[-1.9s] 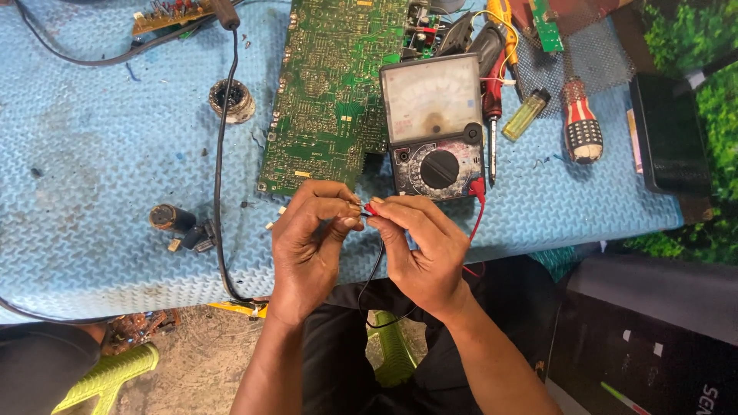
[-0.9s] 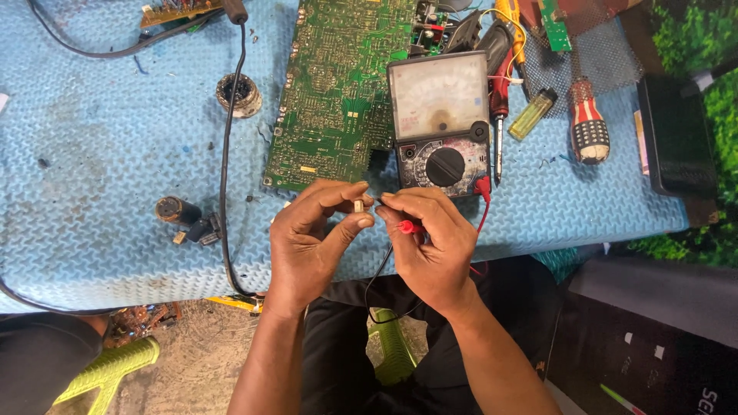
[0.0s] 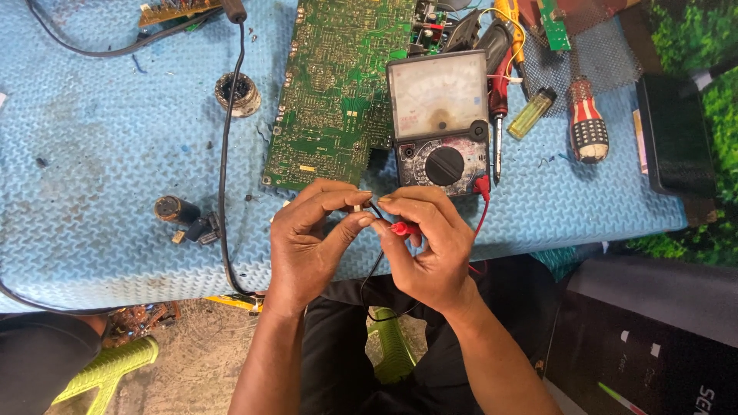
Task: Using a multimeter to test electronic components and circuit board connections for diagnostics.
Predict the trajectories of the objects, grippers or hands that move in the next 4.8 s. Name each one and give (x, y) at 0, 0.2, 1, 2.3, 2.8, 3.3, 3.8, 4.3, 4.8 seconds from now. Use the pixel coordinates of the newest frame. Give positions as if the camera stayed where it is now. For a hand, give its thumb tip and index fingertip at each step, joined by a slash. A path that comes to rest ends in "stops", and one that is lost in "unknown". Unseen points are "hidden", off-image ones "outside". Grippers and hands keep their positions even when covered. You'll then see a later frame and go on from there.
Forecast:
red multimeter probe: (405, 229) (405, 224) (392, 219) (393, 224) (388, 225) (386, 223) (386, 224) (383, 225) (389, 228)
black multimeter lead: (376, 265) (378, 259) (377, 259) (365, 278) (364, 283) (359, 287) (359, 290) (362, 289) (365, 283)
small cream box component: (357, 209) (359, 208) (358, 207) hidden hidden (259, 210) stops
small cream box component: (178, 236) (178, 236) (178, 236) (178, 236) (178, 236) (178, 236) (161, 241) (142, 246) (303, 231)
left hand: (371, 212)/(367, 194) (372, 212)/(367, 194) (369, 212)/(366, 194) (262, 206)/(255, 206) (265, 212)/(264, 207) (161, 246)/(155, 241) (173, 239)/(163, 233) (135, 249)/(134, 235) (298, 244)/(292, 239)
right hand: (376, 216)/(383, 205) (397, 232)/(388, 205) (394, 217)/(378, 204) (374, 205)/(370, 204) (368, 210)/(366, 209) (366, 210)/(366, 210) (364, 212)/(364, 210) (369, 214)/(368, 211) (372, 220)/(371, 212)

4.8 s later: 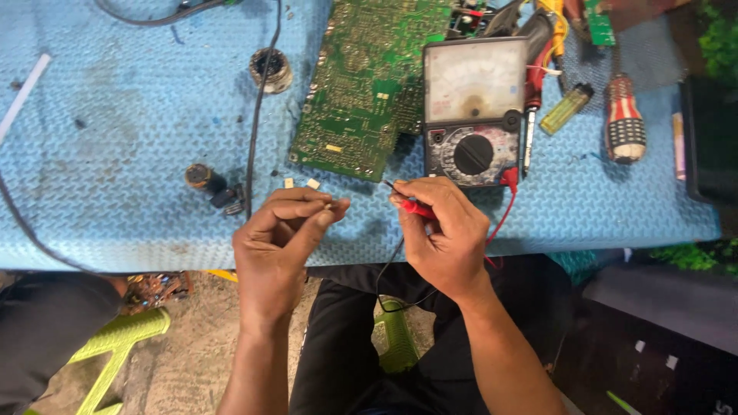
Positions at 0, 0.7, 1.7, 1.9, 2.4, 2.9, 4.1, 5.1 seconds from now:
red multimeter probe: (416, 209) (425, 214) (428, 211) (433, 208) (420, 210) (417, 210) (405, 212) (394, 206)
small cream box component: (330, 206) (380, 207) (387, 208) (381, 207) (374, 207) stops
left hand: (325, 218)/(320, 212) (379, 213)/(373, 210) (392, 217)/(388, 201) (387, 216)/(382, 181) (377, 216)/(376, 184) (378, 216)/(378, 187) (375, 208)/(375, 185) (373, 208)/(373, 187)
right hand: (400, 200)/(400, 192) (403, 197)/(400, 197) (403, 196)/(402, 197) (405, 190)/(406, 190) (395, 192)/(397, 191) (394, 193)/(391, 193) (395, 214)/(384, 187) (392, 208)/(376, 179)

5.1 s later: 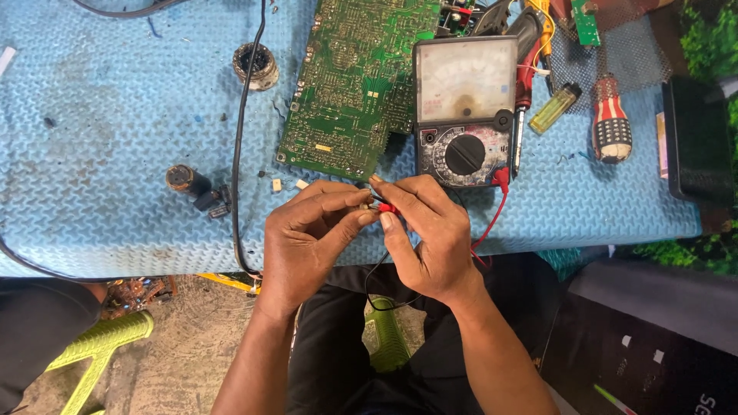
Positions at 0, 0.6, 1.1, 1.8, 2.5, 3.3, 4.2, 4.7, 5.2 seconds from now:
red multimeter probe: (387, 209) (388, 208) (388, 208) (388, 208) (387, 209) (387, 208) (409, 217) (408, 222) (402, 223)
small cream box component: (364, 206) (365, 206) (364, 206) (364, 207) (364, 208) (364, 207) (359, 199) (351, 192) (353, 196)
left hand: (366, 210)/(366, 188) (365, 210)/(365, 188) (363, 211)/(366, 189) (364, 211)/(364, 189) (363, 212)/(365, 191) (363, 211)/(365, 191) (358, 206)/(359, 184) stops
right hand: (386, 210)/(369, 181) (387, 209)/(369, 180) (386, 210)/(369, 181) (386, 209)/(369, 181) (386, 209)/(369, 180) (385, 209)/(368, 181) (386, 199)/(379, 191) (382, 205)/(378, 201) (377, 204)/(372, 204)

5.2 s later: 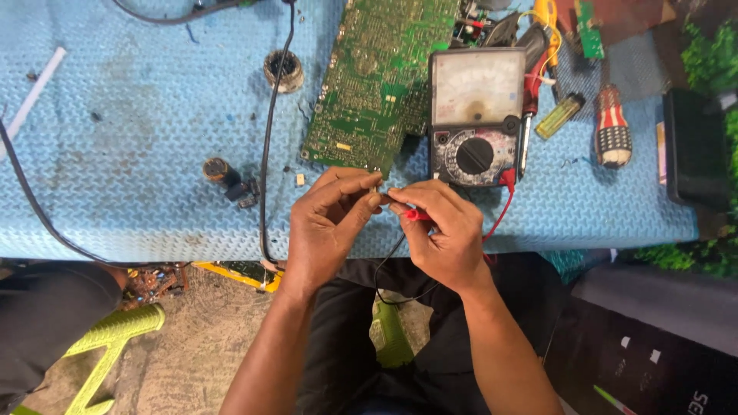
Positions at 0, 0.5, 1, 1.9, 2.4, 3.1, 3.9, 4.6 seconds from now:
red multimeter probe: (417, 214) (419, 208) (417, 213) (417, 214) (417, 216) (410, 202) (411, 201) (417, 223)
black multimeter lead: (387, 257) (397, 247) (390, 256) (394, 253) (391, 248) (400, 236) (402, 235) (393, 245)
left hand: (375, 197)/(376, 175) (380, 194)/(380, 173) (378, 196)/(376, 174) (378, 198)/(378, 178) (377, 199)/(378, 182) (380, 203)/(377, 182) (378, 205)/(376, 190) (376, 205)/(373, 193)
right hand: (395, 197)/(391, 197) (401, 194)/(392, 193) (400, 194)/(390, 195) (399, 198)/(393, 196) (396, 205)/(394, 196) (408, 197)/(397, 191) (408, 194)/(397, 194) (393, 212)/(393, 206)

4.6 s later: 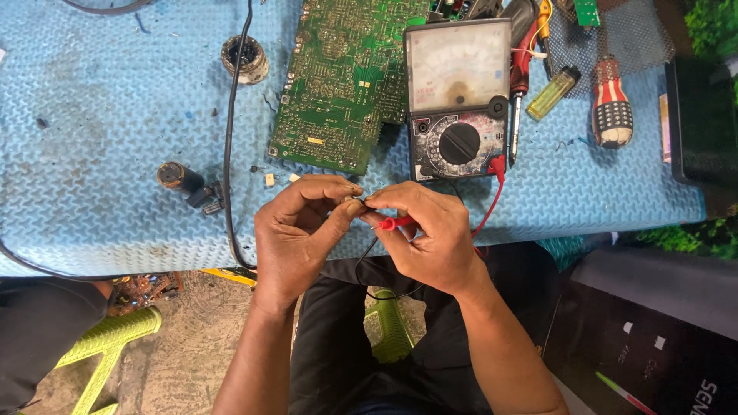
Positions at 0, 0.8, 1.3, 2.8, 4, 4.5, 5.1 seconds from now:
red multimeter probe: (395, 222) (400, 222) (402, 222) (387, 204) (403, 215) stops
small cream box component: (349, 198) (353, 199) (356, 200) (357, 204) (295, 195) hidden hidden
left hand: (350, 204)/(347, 191) (354, 202)/(351, 195) (353, 205)/(353, 197) (355, 208)/(353, 201) (304, 205)/(289, 197) (272, 186)/(274, 182) (295, 220)/(317, 194)
right hand: (368, 211)/(366, 205) (372, 205)/(371, 205) (375, 202)/(372, 202) (379, 199)/(368, 193) (374, 199)/(373, 194) stops

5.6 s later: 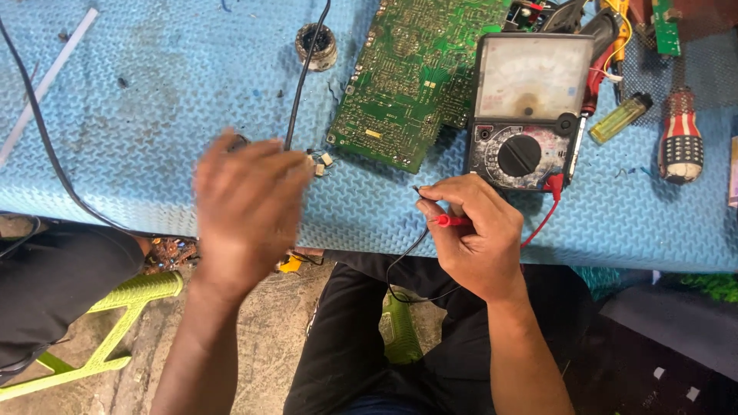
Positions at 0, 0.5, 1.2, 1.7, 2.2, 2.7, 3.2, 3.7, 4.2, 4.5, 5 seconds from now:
red multimeter probe: (452, 220) (451, 221) (451, 223) (451, 222) (450, 223) (451, 222) (451, 241) (449, 241) (448, 239) (456, 234) (454, 234)
small black cylindrical capacitor: (257, 174) (257, 174) (251, 176) (253, 180) (244, 185) (296, 216) (395, 204) (400, 211) stops
left hand: (294, 177)/(309, 174) (232, 175)/(233, 172) (242, 181)/(248, 174) (252, 186)/(253, 177) (245, 189)/(247, 178) (291, 226)/(301, 198) (376, 208)/(391, 185) (397, 222)/(402, 197) (402, 222)/(402, 196) stops
right hand: (423, 201)/(425, 197) (421, 202)/(425, 199) (420, 199)/(420, 199) (420, 199)/(418, 200) (421, 199)/(419, 200) (419, 199)/(419, 199) (419, 216)/(414, 211) (419, 220)/(412, 212) (418, 217)/(416, 205) (423, 209)/(423, 207) (423, 208)/(422, 210)

